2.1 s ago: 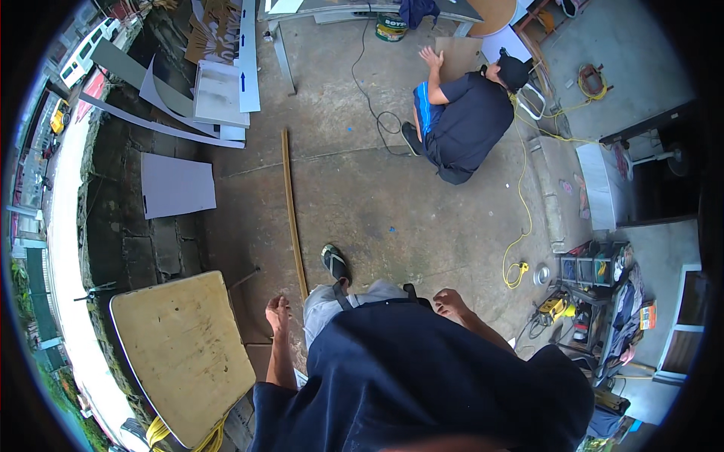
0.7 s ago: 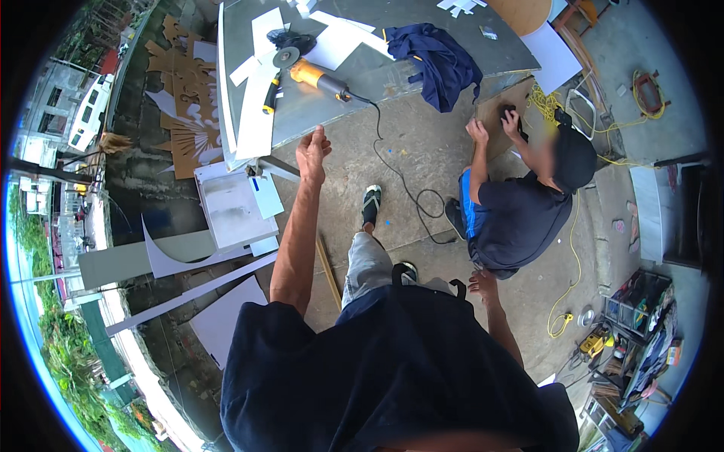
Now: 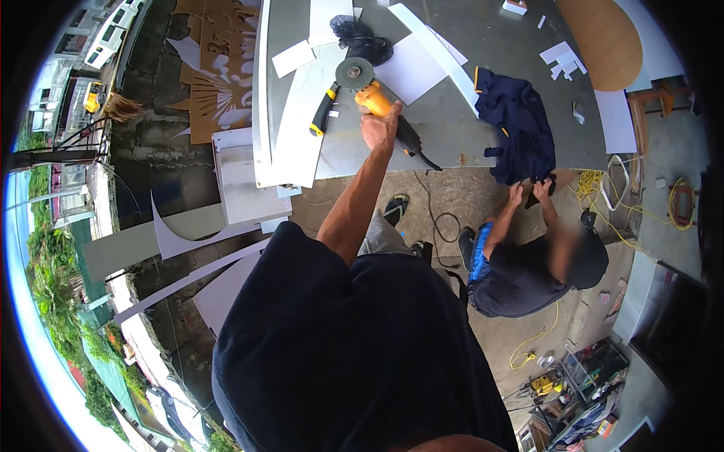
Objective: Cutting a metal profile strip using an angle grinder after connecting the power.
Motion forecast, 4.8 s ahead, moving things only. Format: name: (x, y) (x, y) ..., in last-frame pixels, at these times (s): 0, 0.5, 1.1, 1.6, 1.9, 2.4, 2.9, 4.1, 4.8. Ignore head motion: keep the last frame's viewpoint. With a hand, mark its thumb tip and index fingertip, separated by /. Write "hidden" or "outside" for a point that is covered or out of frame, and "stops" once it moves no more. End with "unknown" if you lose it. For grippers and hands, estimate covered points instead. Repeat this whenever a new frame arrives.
orange and black corded angle grinder: (379, 106) (368, 107) (355, 102) (359, 97) (362, 103) (360, 103) (356, 104) (478, 227) (433, 148)
left hand: (400, 105)/(373, 116) (396, 105)/(364, 118) (387, 100)/(367, 116) (390, 96)/(365, 109) (387, 107)/(367, 113) (378, 111)/(374, 112) (377, 113)/(372, 112) (483, 270)/(484, 242) (451, 206)/(459, 166)
right hand: (456, 305)/(456, 304) (461, 297)/(457, 296) (431, 319)/(427, 319) (434, 322)/(430, 320) (428, 329)/(426, 326) (437, 318)/(435, 315) (430, 314)/(427, 312) (438, 285)/(442, 263) (407, 305)/(408, 301)

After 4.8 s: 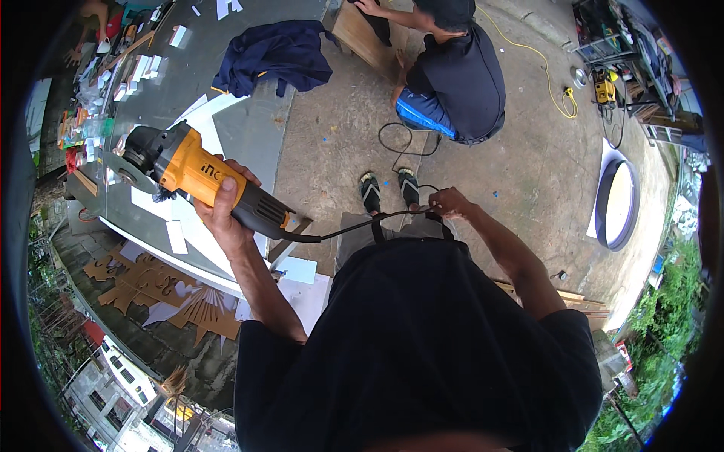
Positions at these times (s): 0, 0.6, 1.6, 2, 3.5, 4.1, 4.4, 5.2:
orange and black corded angle grinder: (204, 176) (190, 161) (206, 163) (207, 155) (504, 120) (554, 148) (567, 152) (625, 176)
left hand: (232, 179)/(219, 156) (206, 162)/(202, 143) (234, 164)/(225, 151) (235, 157)/(228, 145) (527, 150)/(511, 113) (568, 182)/(551, 134) (577, 188)/(568, 136) (500, 218)/(521, 210)
right hand: (437, 212)/(434, 208) (528, 231)/(528, 227) (524, 234)/(522, 224) (549, 235)/(538, 232) (513, 202)/(504, 151) (525, 182)/(529, 157) (544, 180)/(544, 157) (615, 193)/(603, 159)

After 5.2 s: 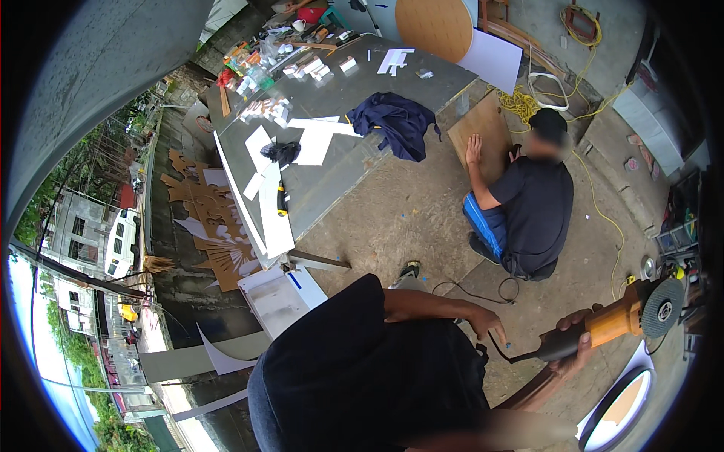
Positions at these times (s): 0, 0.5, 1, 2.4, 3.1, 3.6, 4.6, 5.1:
orange and black corded angle grinder: (609, 323) hidden hidden (612, 412) hidden hidden outside outside
left hand: (480, 339)/(505, 345) (467, 319)/(465, 315) (439, 278)/(434, 273) (568, 367)/(563, 355) (498, 318)/(497, 311) (521, 317)/(519, 307) (617, 414)/(620, 406) outside
right hand: (586, 334)/(594, 304) (655, 391)/(668, 354) unknown

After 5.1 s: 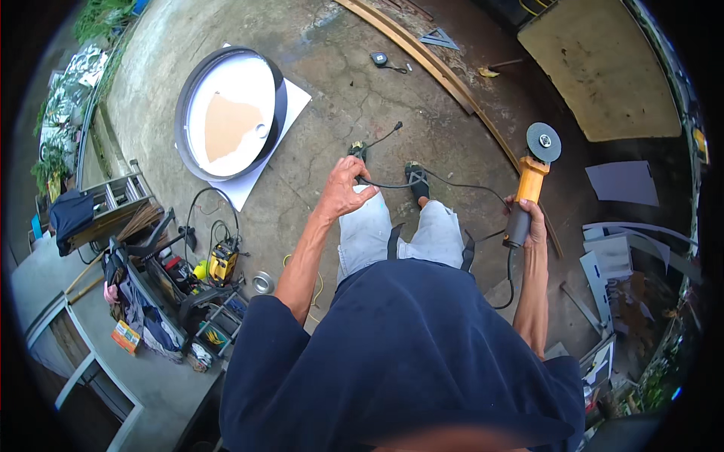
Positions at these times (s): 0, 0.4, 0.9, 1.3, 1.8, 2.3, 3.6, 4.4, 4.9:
orange and black corded angle grinder: (528, 186) (497, 221) (459, 219) (439, 202) (440, 178) stops
left hand: (375, 192)/(364, 181) (367, 170)/(364, 165) (399, 141)/(403, 124) (409, 132)/(413, 135) (433, 134)/(437, 138) (435, 162)/(437, 166) (414, 220)/(409, 224) (395, 235)/(393, 231) (379, 246)/(380, 240)
right hand: (522, 202)/(515, 197) (486, 228)/(484, 223) (449, 224)/(449, 216) (429, 199)/(436, 201) (432, 175)/(437, 177) (432, 176)/(437, 180) (383, 254)/(384, 253) (277, 272)/(272, 282) (293, 273)/(296, 287)

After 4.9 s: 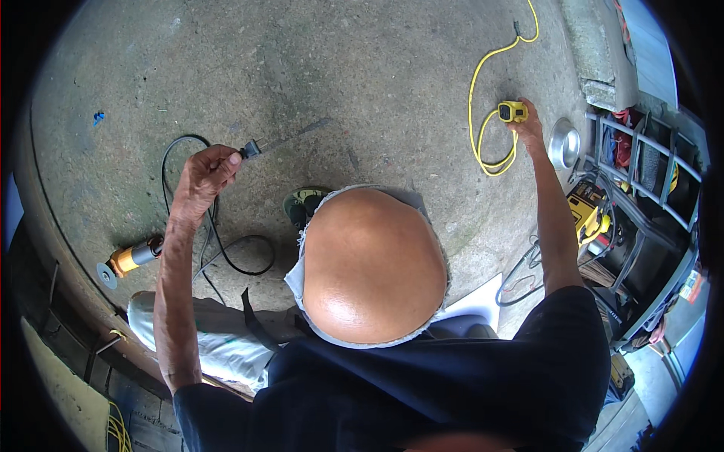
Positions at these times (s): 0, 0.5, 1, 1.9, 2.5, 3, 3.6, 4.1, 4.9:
orange and black corded angle grinder: (134, 258) (134, 258) (134, 258) (134, 258) (134, 258) (134, 258) (137, 251) (112, 305) (93, 404)
yellow extension cord socket: (512, 112) (324, 91) (281, 103) (300, 108) (308, 115) (317, 69) stops
left hand: (240, 152)/(241, 158) (271, 131)/(274, 128) (247, 132)/(249, 128) (274, 129)/(272, 137) (285, 132)/(285, 143) (223, 225)/(214, 227) (176, 314)/(175, 308) (132, 302)/(132, 296) (102, 390)/(100, 367)
right hand: (510, 126)/(523, 97) (348, 103)/(344, 52) (310, 112)/(301, 59) (317, 126)/(313, 68) (317, 131)/(317, 84) (252, 51)/(234, 29) (152, 244)/(142, 215) (132, 261)/(137, 252) (72, 384)/(70, 362)

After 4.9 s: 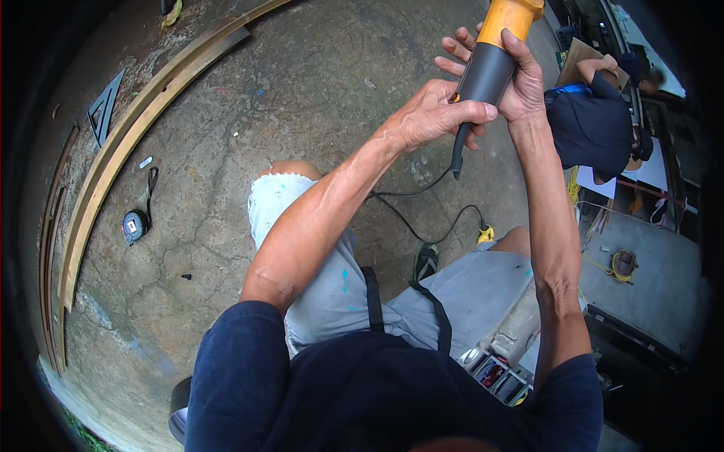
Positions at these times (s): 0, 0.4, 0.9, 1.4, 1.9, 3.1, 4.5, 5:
orange and black corded angle grinder: (498, 47) (512, 30) (468, 9) (442, 3) outside outside outside outside
long gold metal profile strip: (209, 40) (209, 40) (209, 40) (209, 40) (209, 40) (209, 40) (172, 87) (181, 78)
left hand: (495, 112)/(483, 121) (455, 68)/(468, 83) (436, 94)/(419, 50) (409, 77)/(399, 51) (411, 29)/(394, 43) (227, 69)/(210, 72) (176, 89)/(169, 81) (167, 96)/(161, 86)
right hand: (508, 36)/(476, 27) (488, 15)/(473, 15) (436, 12)/(426, 15) (412, 6)/(403, 8) outside outside (329, 3)/(330, 4) (326, 18)/(325, 17)

